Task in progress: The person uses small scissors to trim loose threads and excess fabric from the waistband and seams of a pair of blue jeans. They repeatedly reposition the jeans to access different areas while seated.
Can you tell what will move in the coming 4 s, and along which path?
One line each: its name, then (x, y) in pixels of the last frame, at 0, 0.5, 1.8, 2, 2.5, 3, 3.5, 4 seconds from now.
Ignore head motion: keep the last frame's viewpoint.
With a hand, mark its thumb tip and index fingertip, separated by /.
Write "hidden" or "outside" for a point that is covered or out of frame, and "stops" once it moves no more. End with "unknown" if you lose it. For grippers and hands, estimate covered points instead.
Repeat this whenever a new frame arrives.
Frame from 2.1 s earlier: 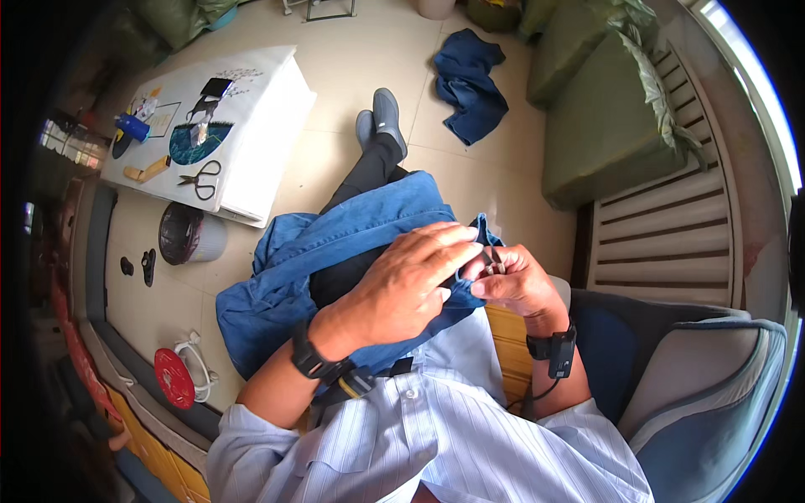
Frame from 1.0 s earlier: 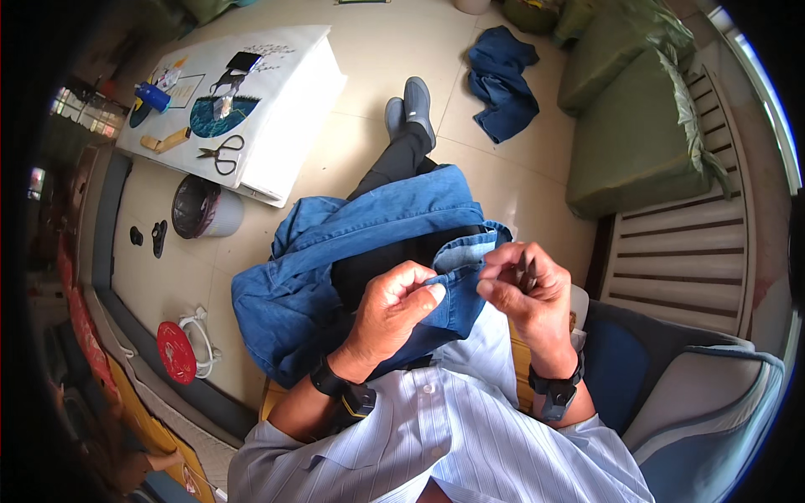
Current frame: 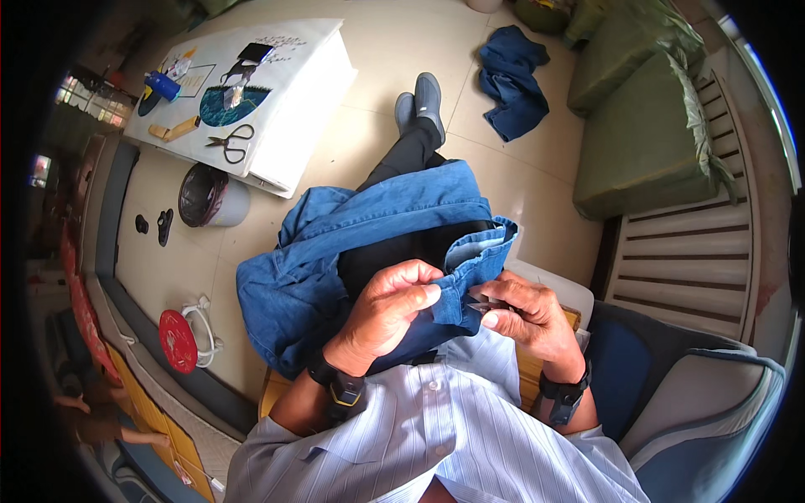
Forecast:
small metal thread snips: (491, 304) (478, 292) (472, 290) (472, 289) (473, 288) (490, 274) (471, 292) (471, 289)
right hand: (483, 321)/(477, 297) (476, 313)/(473, 281) (475, 307)/(477, 280) (474, 306)/(477, 280) (475, 300)/(475, 278) (486, 292)/(485, 278) (472, 308)/(478, 288) (477, 304)/(480, 285)

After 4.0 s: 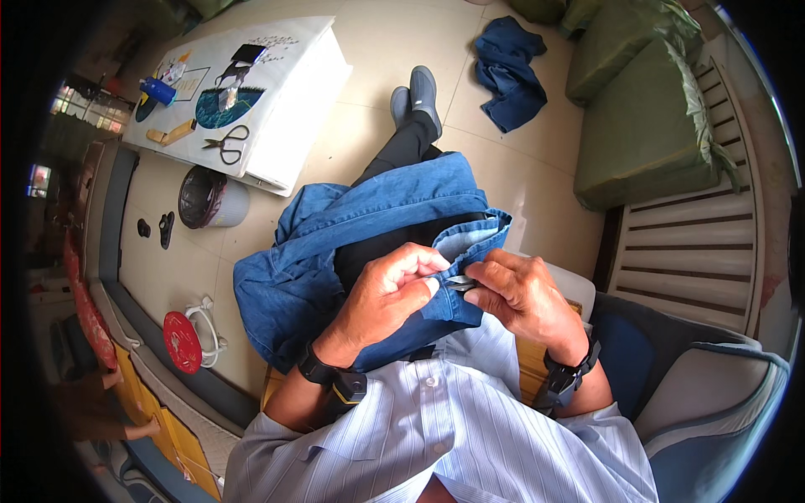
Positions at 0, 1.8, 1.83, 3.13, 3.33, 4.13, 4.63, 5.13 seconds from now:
small metal thread snips: (464, 283) (457, 273) (456, 273) (448, 319) (449, 316) stops
left hand: (431, 287)/(443, 265) (424, 276)/(428, 261) (424, 278)/(429, 261) (421, 273)/(422, 266) (428, 273)/(427, 268) (433, 279)/(431, 272) (427, 277)/(427, 271) (428, 275)/(429, 273)
right hand: (470, 298)/(473, 278) (463, 287)/(463, 268) (463, 287)/(463, 268) (460, 309)/(431, 312) (464, 306)/(432, 307) stops

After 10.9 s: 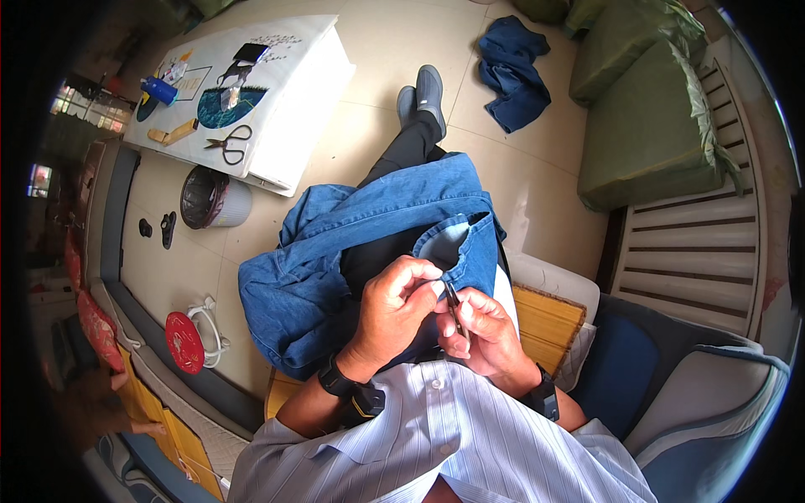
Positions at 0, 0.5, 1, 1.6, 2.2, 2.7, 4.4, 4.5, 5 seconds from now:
small metal thread snips: (458, 310) (457, 311) (456, 311) (459, 309) (471, 299) (486, 276) (478, 277) (478, 277) (489, 270)
left hand: (436, 286)/(435, 274) (436, 286)/(436, 273) (436, 287)/(436, 274) (434, 285)/(435, 271) (429, 283)/(432, 267) (437, 296)/(444, 270) (399, 244)/(403, 250) (396, 243)/(401, 248) (412, 289)/(409, 262)

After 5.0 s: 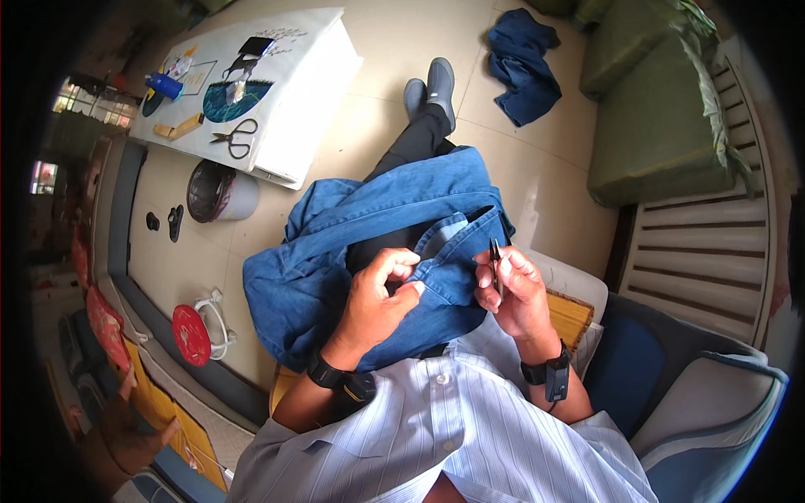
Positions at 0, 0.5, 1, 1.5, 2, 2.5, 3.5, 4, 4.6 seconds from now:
small metal thread snips: (496, 268) (493, 265) (495, 264) (506, 262) (487, 299) (546, 252) (516, 218) (529, 222) (533, 231)
left hand: (417, 287)/(414, 259) (408, 297)/(421, 261) (409, 304)/(425, 260) (422, 296)/(430, 254) (439, 287)/(438, 256) (404, 281)/(405, 248) (396, 294)/(405, 266) (457, 249)/(456, 234) (443, 252)/(444, 251)
right hand: (506, 259)/(483, 258) (502, 256)/(482, 257) (501, 256)/(485, 253) (490, 282)/(489, 258) (461, 299)/(468, 276) (524, 260)/(526, 251) (493, 227)/(501, 218) (505, 239)/(511, 222) (511, 241)/(512, 231)

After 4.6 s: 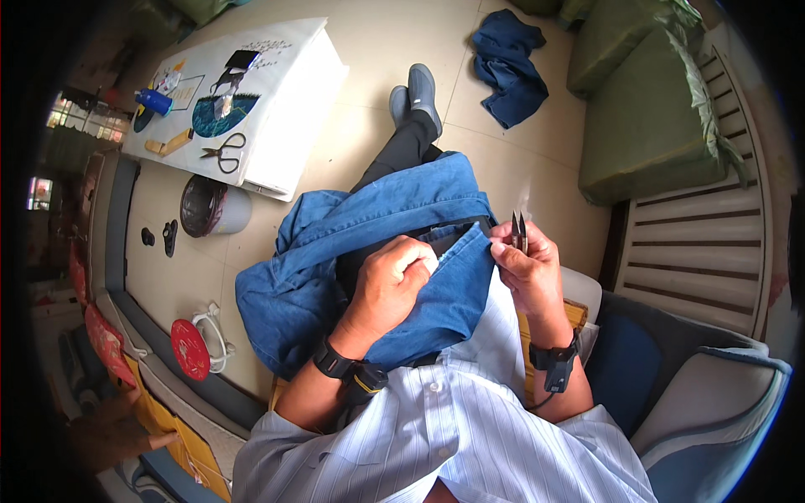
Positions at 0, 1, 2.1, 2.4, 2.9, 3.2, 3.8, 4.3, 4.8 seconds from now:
small metal thread snips: (519, 235) (465, 307) (451, 310) (450, 307) (446, 300) (483, 284) (475, 284) (427, 326) (540, 266)
left hand: (429, 261)/(430, 260) (428, 277)/(429, 280) (424, 278)/(425, 281) (423, 280)/(425, 282) (423, 280)/(426, 281) (402, 268)/(405, 269) (382, 325)/(378, 302) (387, 315)/(388, 300) (371, 263)/(376, 250)
right hand: (497, 247)/(498, 236) (469, 291)/(448, 298) (456, 292)/(436, 299) (454, 290)/(435, 298) (449, 290)/(436, 298) (491, 269)/(469, 278) (451, 307)/(451, 287) (421, 340)/(417, 310) (515, 278)/(528, 270)

